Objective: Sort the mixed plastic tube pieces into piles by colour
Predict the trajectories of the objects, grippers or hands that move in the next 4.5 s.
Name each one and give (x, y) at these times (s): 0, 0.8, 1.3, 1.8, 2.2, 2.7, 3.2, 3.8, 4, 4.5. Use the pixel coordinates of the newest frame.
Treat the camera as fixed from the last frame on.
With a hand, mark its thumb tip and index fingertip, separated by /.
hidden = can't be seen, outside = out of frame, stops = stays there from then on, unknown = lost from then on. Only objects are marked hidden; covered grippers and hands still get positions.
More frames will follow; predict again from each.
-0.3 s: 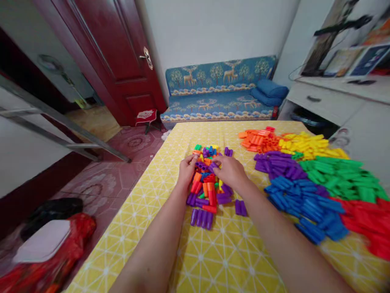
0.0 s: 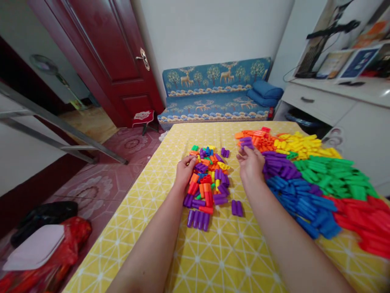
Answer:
purple tube piece: hidden (220, 175) (216, 172) (227, 150) hidden hidden hidden hidden hidden hidden
purple tube piece: hidden hidden hidden hidden hidden hidden (200, 167) (203, 166) (213, 163) hidden
left hand: (196, 158)/(198, 157) (196, 158)/(198, 158) (203, 163)/(206, 164) (205, 168)/(207, 163) (206, 167)/(208, 164) (200, 160)/(206, 166) (198, 158)/(201, 167) stops
right hand: (245, 147)/(248, 146) (228, 149)/(226, 155) (218, 178)/(219, 173) (230, 150)/(232, 146) (261, 156)/(258, 154) (228, 151)/(227, 151) (214, 158)/(214, 158) (204, 168)/(201, 162) (216, 160)/(213, 156) (252, 165)/(245, 160)

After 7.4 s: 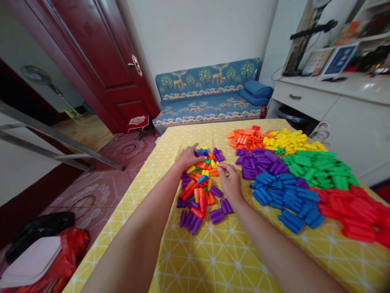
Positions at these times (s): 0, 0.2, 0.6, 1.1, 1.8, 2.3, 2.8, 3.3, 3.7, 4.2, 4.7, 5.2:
purple tube piece: (198, 154) (198, 154) (198, 162) (202, 155) (193, 164) (201, 158) (201, 162) (196, 157) (209, 167) (212, 170) stops
left hand: (204, 160)/(199, 145) (201, 161)/(200, 150) (197, 167)/(202, 157) (199, 160)/(205, 150) (192, 166)/(197, 158) (199, 161)/(204, 154) (200, 168)/(206, 156) (194, 157)/(197, 152) (208, 167)/(210, 162) (207, 166)/(208, 161) (196, 166)/(199, 161) (195, 163)/(197, 165)
right hand: (221, 168)/(218, 166) (220, 168)/(217, 167) (219, 169)/(216, 169) (218, 169)/(215, 170) (218, 170)/(215, 171) (217, 170)/(214, 171) (217, 170)/(214, 171) (217, 169)/(215, 170) (211, 174)/(212, 162) (216, 171)/(218, 167) stops

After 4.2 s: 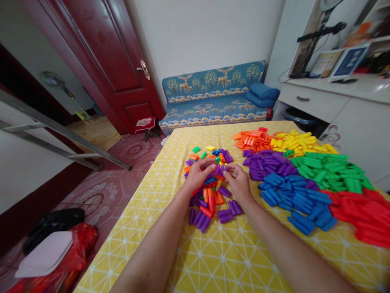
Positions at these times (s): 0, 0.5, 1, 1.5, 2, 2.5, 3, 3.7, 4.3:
purple tube piece: (219, 170) (220, 170) (221, 170) (250, 162) hidden hidden hidden hidden hidden
left hand: (216, 166)/(216, 161) (204, 166)/(208, 162) (203, 163)/(206, 165) (205, 166)/(210, 165) (205, 166)/(210, 165) (205, 163)/(210, 162) (208, 171)/(208, 167) (197, 161)/(200, 161) (203, 166)/(205, 167)
right hand: (224, 171)/(226, 167) (223, 172)/(225, 168) (222, 172)/(225, 167) (256, 159)/(264, 161) (274, 153)/(280, 158) (252, 158)/(251, 155) (221, 179)/(215, 167) (219, 180)/(214, 171) (215, 180)/(215, 170)

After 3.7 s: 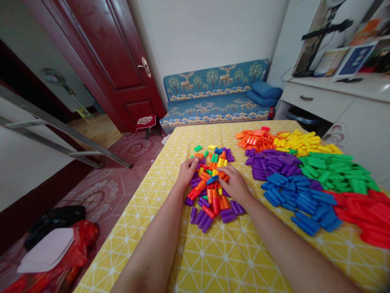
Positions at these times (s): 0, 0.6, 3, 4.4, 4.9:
left hand: (199, 160)/(202, 159) (205, 165)/(207, 166) (204, 165)/(206, 165) (196, 159)/(199, 164) (202, 177)/(205, 171)
right hand: (222, 179)/(216, 171) (218, 179)/(217, 169) (214, 157)/(218, 149) (223, 170)/(218, 173) (223, 171)/(217, 171)

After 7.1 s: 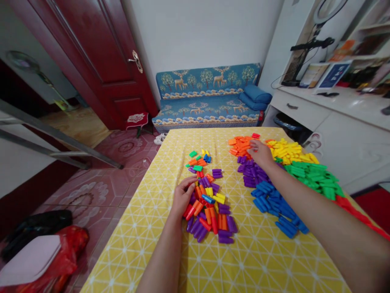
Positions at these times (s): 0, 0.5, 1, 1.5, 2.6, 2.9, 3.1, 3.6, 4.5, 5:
purple tube piece: (217, 173) (216, 175) (244, 172) (248, 170) hidden hidden hidden hidden hidden hidden
purple tube piece: hidden hidden (215, 191) (215, 191) (213, 198) (228, 181) (246, 161) hidden hidden hidden
left hand: (195, 184)/(198, 181) (195, 184)/(198, 180) (195, 184)/(198, 181) (195, 184)/(198, 180) (193, 181)/(198, 176) (194, 182)/(198, 177) (194, 182)/(198, 177) (194, 182)/(198, 178) (197, 195)/(204, 178) (206, 187)/(208, 178)
right hand: (248, 150)/(248, 142) (218, 180)/(209, 171) (239, 177)/(240, 168) (256, 172)/(246, 170) (212, 202)/(207, 195) (227, 184)/(223, 181) (247, 164)/(241, 161) (224, 225)/(220, 197) (217, 187)/(215, 176) (214, 188)/(212, 177)

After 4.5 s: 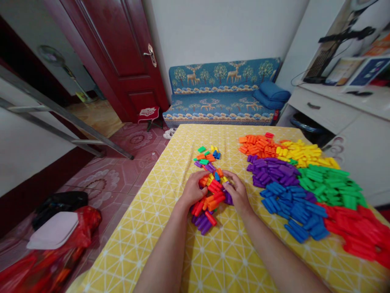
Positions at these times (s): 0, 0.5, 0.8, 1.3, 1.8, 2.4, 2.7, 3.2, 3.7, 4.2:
left hand: (204, 189)/(212, 173) (213, 182)/(216, 174) (213, 173)/(214, 168) (218, 179)/(214, 170) (209, 180)/(212, 173) (212, 180)/(214, 177) (208, 176)/(212, 174) (205, 174)/(210, 173) (217, 183)/(216, 174) (216, 180)/(216, 179)
right hand: (225, 183)/(224, 172) (221, 184)/(220, 173) (217, 186)/(217, 173) (219, 187)/(216, 181) (220, 184)/(218, 181) (220, 183)/(218, 176) (216, 186)/(214, 178) (215, 187)/(211, 178) (220, 180)/(220, 178) (218, 183)/(214, 173)

